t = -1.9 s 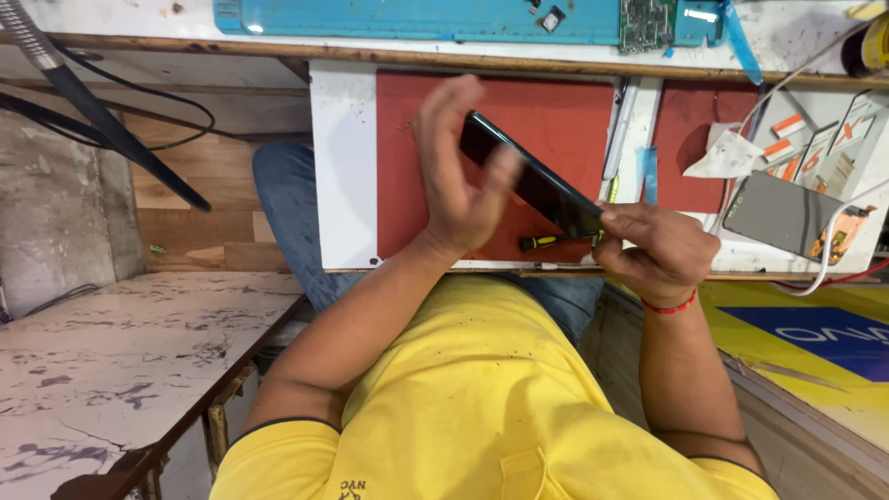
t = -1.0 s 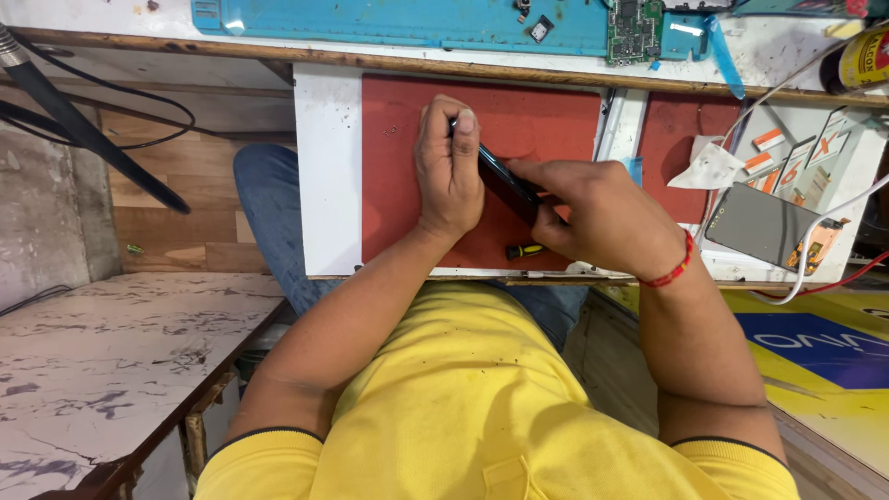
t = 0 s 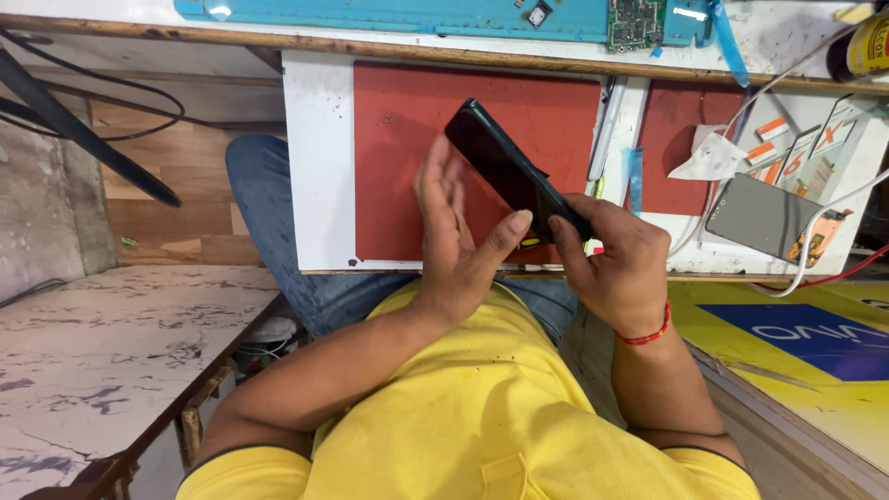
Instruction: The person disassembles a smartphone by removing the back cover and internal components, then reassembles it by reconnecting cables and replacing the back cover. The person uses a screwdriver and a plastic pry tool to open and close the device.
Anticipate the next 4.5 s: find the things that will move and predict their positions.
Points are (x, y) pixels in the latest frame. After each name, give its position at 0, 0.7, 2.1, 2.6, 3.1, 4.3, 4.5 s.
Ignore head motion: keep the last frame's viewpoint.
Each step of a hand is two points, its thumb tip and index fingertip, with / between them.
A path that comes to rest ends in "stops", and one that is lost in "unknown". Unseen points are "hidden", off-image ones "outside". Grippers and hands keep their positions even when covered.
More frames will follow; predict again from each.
smartphone body: (511, 169) (489, 159) (468, 181) (469, 174) (515, 175) (519, 184) (521, 183)
black plastic phone back frame: (522, 162) (494, 156) (474, 180) (476, 172) (541, 175) (551, 184) (554, 179)
left hand: (517, 206)/(441, 133) (532, 211)/(454, 115) (500, 225)/(451, 139) (511, 231)/(446, 129) (531, 263)/(475, 108) (545, 269)/(462, 130) (535, 267)/(466, 133)
right hand: (556, 218)/(562, 200) (552, 244)/(540, 210) (528, 263)/(523, 218) (773, 161)/(827, 96) (560, 168)/(570, 104) (547, 191)/(565, 110) (556, 176)/(570, 119)

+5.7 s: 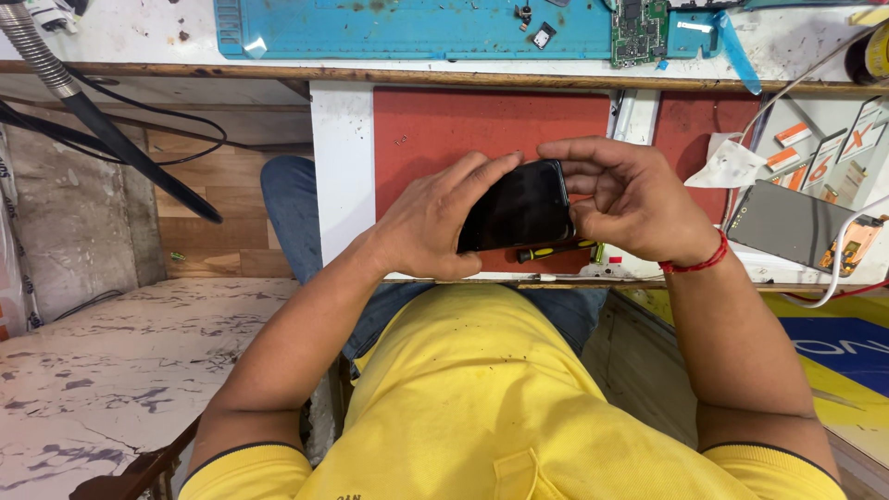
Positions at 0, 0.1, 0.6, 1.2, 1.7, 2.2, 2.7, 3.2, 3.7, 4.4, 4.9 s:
smartphone body: (514, 208) (514, 206) (525, 210) (502, 173) (474, 180) (569, 182) (527, 166) (527, 165) (500, 128) (485, 143) (492, 135)
black plastic phone back frame: hidden hidden hidden (513, 174) (475, 172) (570, 177) (534, 162) (533, 158) (506, 103) (492, 137) (500, 117)
left hand: (469, 260)/(515, 152) (469, 257)/(514, 149) (477, 256)/(525, 157) (494, 233)/(493, 126) (442, 159)/(509, 150) (522, 209)/(514, 178) (563, 214)/(517, 131) (565, 211)/(542, 139) (531, 161)/(501, 88) (504, 133)/(475, 67) (528, 151)/(505, 76)
right hand: (574, 211)/(545, 154) (575, 213)/(545, 148) (580, 190)/(559, 164) (590, 164)/(581, 125) (493, 292)/(499, 221) (587, 199)/(589, 173) (534, 198)/(532, 147) (576, 192)/(556, 155) (537, 139)/(533, 98) (550, 172)/(537, 138) (537, 171)/(534, 149)

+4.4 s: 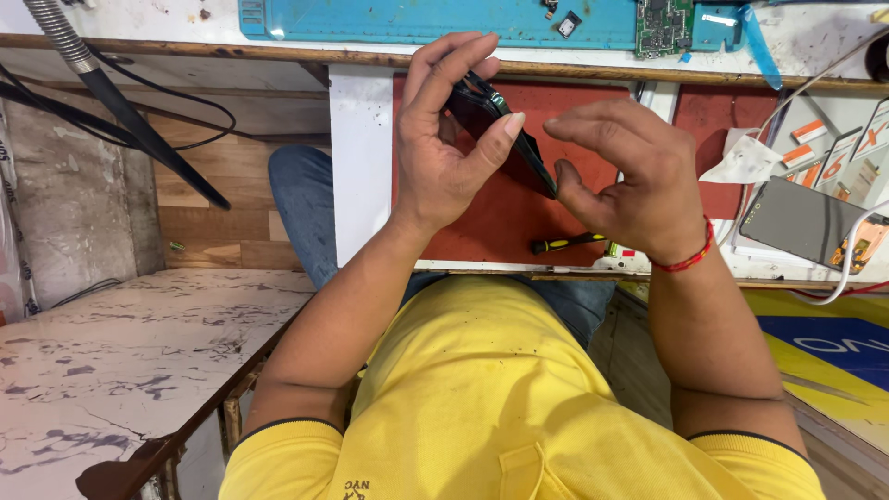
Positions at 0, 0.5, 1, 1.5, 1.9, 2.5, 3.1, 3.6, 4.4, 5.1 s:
smartphone body: (500, 132) (507, 124) (515, 119) (524, 117) (513, 130) (504, 216) (486, 193) (485, 174) (484, 176) (490, 193)
black plastic phone back frame: (507, 126) (517, 107) (524, 105) (539, 106) (530, 115) (523, 206) (492, 184) (510, 166) (550, 153) (561, 133)
left hand: (519, 123)/(493, 54) (543, 141)/(524, 64) (554, 147)/(538, 74) (562, 158)/(552, 76) (548, 152)/(532, 87) (399, 216)/(448, 150) (445, 173)/(510, 170) (450, 168)/(495, 146) (474, 176)/(490, 150) (483, 195)/(503, 165)
right hand: (563, 163)/(554, 128) (550, 162)/(549, 140) (554, 160)/(553, 137) (558, 155)/(571, 144) (544, 168)/(552, 134) (533, 245)/(527, 242) (544, 252)/(546, 222) (511, 259)/(528, 194) (576, 220)/(565, 182) (611, 176)/(636, 152)

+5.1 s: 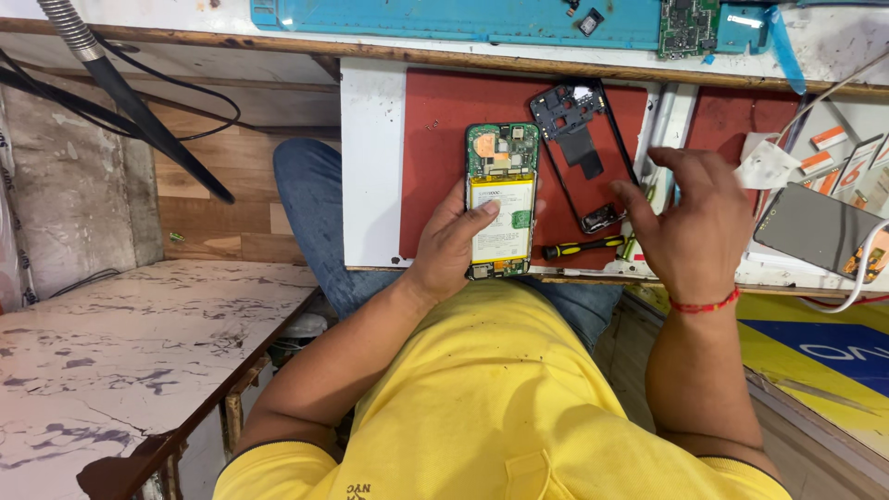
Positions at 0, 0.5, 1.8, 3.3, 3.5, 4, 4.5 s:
smartphone body: (500, 200) (514, 210) (523, 223) (521, 221) (514, 217) (488, 201) (497, 186)
left hand: (494, 202)/(514, 172) (506, 216)/(523, 183) (516, 229)/(534, 202) (515, 226)/(526, 199) (509, 218)/(525, 187) (482, 201)/(472, 154) (492, 190)/(467, 126)
right hand: (623, 186)/(650, 164) (547, 195)/(550, 186) (548, 213)/(552, 204) (534, 208)/(538, 201) (526, 211)/(542, 207) (598, 318)/(629, 300) (572, 444)/(577, 416)

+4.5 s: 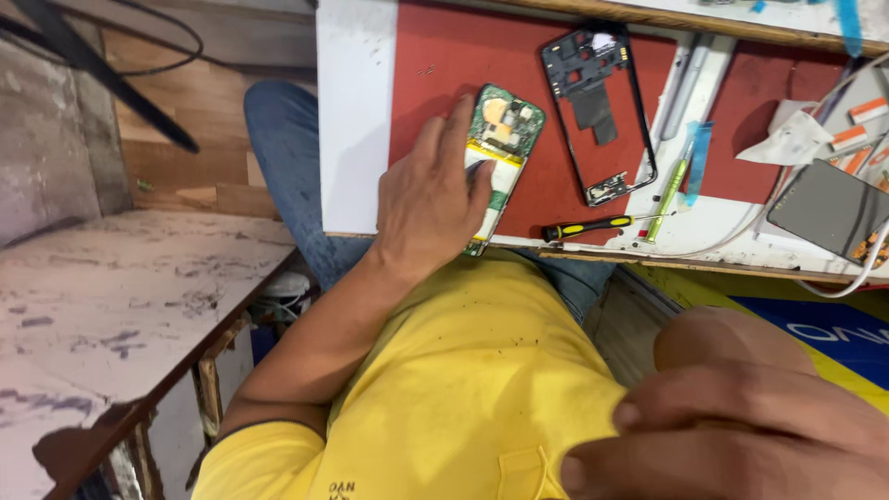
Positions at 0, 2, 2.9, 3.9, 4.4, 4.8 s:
smartphone body: (492, 169) (476, 164) (476, 164) (468, 161) stops
left hand: (485, 172)/(459, 99) (470, 167)/(450, 135) (484, 173)/(473, 143) (498, 145)/(495, 135) (476, 150)/(471, 132) (468, 143)/(463, 132)
right hand: (579, 491)/(585, 459) outside (514, 136)/(517, 120) (514, 151)/(512, 140) (502, 129)/(512, 126) (501, 128)/(511, 125)

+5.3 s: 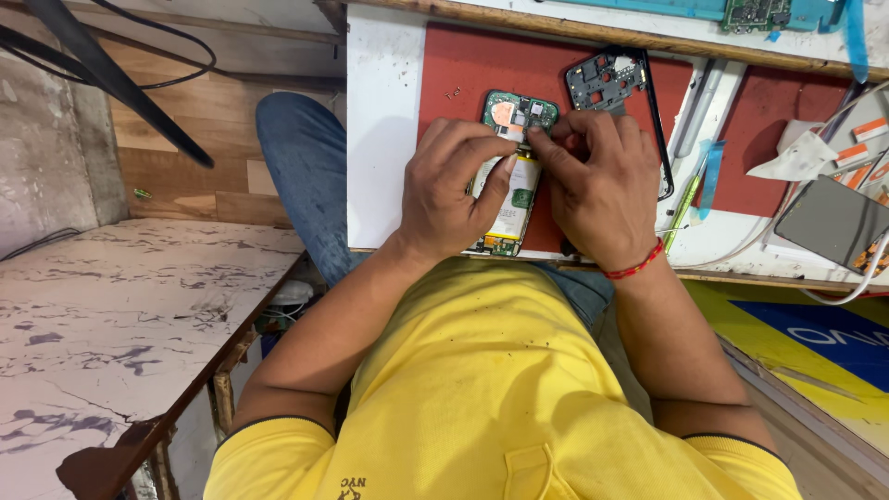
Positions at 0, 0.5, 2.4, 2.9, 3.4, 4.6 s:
left hand: (513, 158)/(511, 145) (511, 168)/(527, 136) (487, 156)/(497, 140) (485, 156)/(495, 140) (512, 161)/(528, 116) (469, 152)/(494, 120)
right hand: (555, 154)/(536, 130) (569, 162)/(547, 137) (671, 32)/(676, 20) (524, 119)/(534, 110) (577, 131)/(584, 125) (525, 128)/(534, 112)

